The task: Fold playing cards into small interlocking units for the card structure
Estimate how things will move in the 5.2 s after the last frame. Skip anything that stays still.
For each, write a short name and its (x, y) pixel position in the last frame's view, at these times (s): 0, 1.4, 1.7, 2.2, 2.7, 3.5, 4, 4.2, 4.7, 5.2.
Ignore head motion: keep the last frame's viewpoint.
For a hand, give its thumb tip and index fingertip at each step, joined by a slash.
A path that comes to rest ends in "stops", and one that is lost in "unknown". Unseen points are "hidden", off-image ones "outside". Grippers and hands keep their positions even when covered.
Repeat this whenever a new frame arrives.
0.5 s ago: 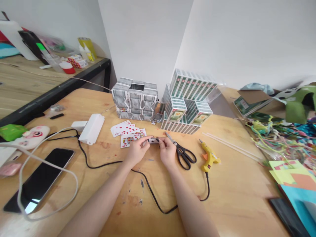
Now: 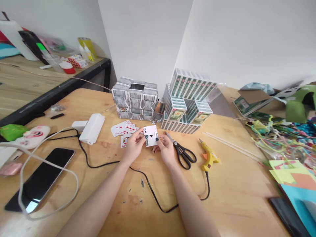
ace of clubs playing card: (151, 136) (152, 141) (152, 141) (152, 143) (153, 143) (151, 145) (150, 146) (149, 147) stops
left hand: (146, 137)/(146, 129) (147, 138)/(148, 131) (147, 137)/(147, 130) (147, 138)/(147, 135) (148, 139)/(148, 135) (148, 139)/(150, 138) (145, 141)/(147, 140) (145, 140)/(147, 141) (146, 142)/(149, 143) (151, 139)/(152, 139)
right hand: (157, 139)/(157, 138) (157, 139)/(158, 131) (158, 139)/(157, 132) (158, 140)/(156, 136) (158, 140)/(157, 138) (157, 141)/(156, 139) (156, 142)/(156, 140) (156, 143)/(157, 142) (155, 141)/(155, 146) (153, 141)/(150, 146)

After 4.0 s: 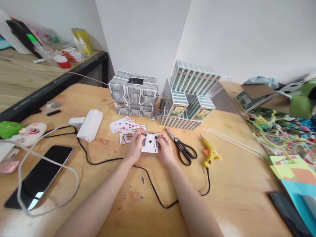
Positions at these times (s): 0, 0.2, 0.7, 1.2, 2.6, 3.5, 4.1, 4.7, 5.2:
ace of clubs playing card: (150, 143) (149, 144) (149, 148) (149, 146) (149, 145) (155, 138) stops
left hand: (145, 137)/(147, 137) (145, 137)/(146, 137) (146, 139)/(148, 140) (150, 136)/(152, 136) (148, 136)/(147, 141) (151, 138)/(154, 136) (149, 142)/(154, 138) stops
right hand: (156, 139)/(156, 137) (156, 139)/(156, 138) (155, 137)/(155, 143) (152, 138)/(149, 143) (154, 144)/(149, 146) (159, 137)/(155, 136) stops

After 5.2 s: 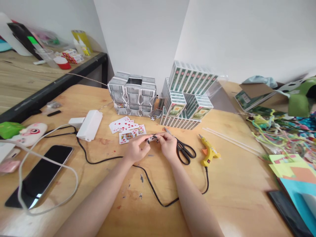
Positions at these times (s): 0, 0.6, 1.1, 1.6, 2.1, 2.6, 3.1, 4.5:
ace of clubs playing card: (152, 139) (151, 137) (151, 139) (152, 136) (149, 137) (149, 139) (147, 140) (144, 143)
left hand: (148, 142)/(153, 137) (147, 136)/(149, 137) (148, 135)/(150, 135) (151, 137)/(151, 137) (145, 131)/(145, 134) (142, 130)/(146, 130) (143, 135)/(147, 133) unknown
right hand: (158, 135)/(156, 136) (155, 136)/(154, 136) (156, 135)/(156, 137) (158, 133)/(155, 132) (154, 135)/(154, 136) (152, 136)/(153, 136) (151, 138)/(154, 136) (150, 139)/(152, 138)

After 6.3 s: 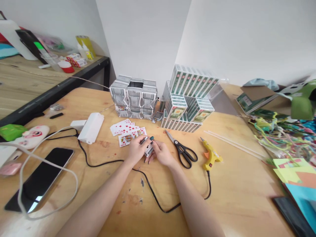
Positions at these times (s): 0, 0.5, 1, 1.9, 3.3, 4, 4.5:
ace of clubs playing card: (149, 149) (149, 149) (149, 147) (153, 141) (154, 142) (154, 143) (153, 140)
left hand: (151, 140)/(150, 143) (149, 139)/(150, 143) (148, 139)/(149, 143) (150, 139)/(152, 137) (149, 146)/(154, 139) (150, 145)/(154, 140) (149, 142)/(152, 136)
right hand: (150, 142)/(148, 147) (149, 141)/(146, 148) (149, 144)/(144, 151) (157, 139)/(153, 140) (158, 138)/(155, 141) (157, 138)/(155, 140) (159, 138)/(157, 137)

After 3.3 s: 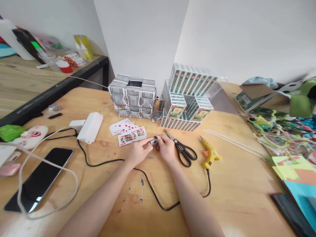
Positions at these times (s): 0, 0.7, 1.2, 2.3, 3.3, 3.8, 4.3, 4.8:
left hand: (149, 145)/(154, 138) (150, 144)/(154, 139) (148, 141)/(152, 135) (151, 140)/(151, 139) (150, 141)/(152, 138) (148, 142)/(152, 138) (147, 138)/(147, 136) (148, 143)/(151, 138)
right hand: (157, 137)/(154, 140) (157, 137)/(155, 140) (159, 137)/(156, 136) (155, 141)/(151, 142) (154, 142)/(151, 143) (153, 141)/(152, 142) (158, 138)/(156, 138) (158, 137)/(160, 138)

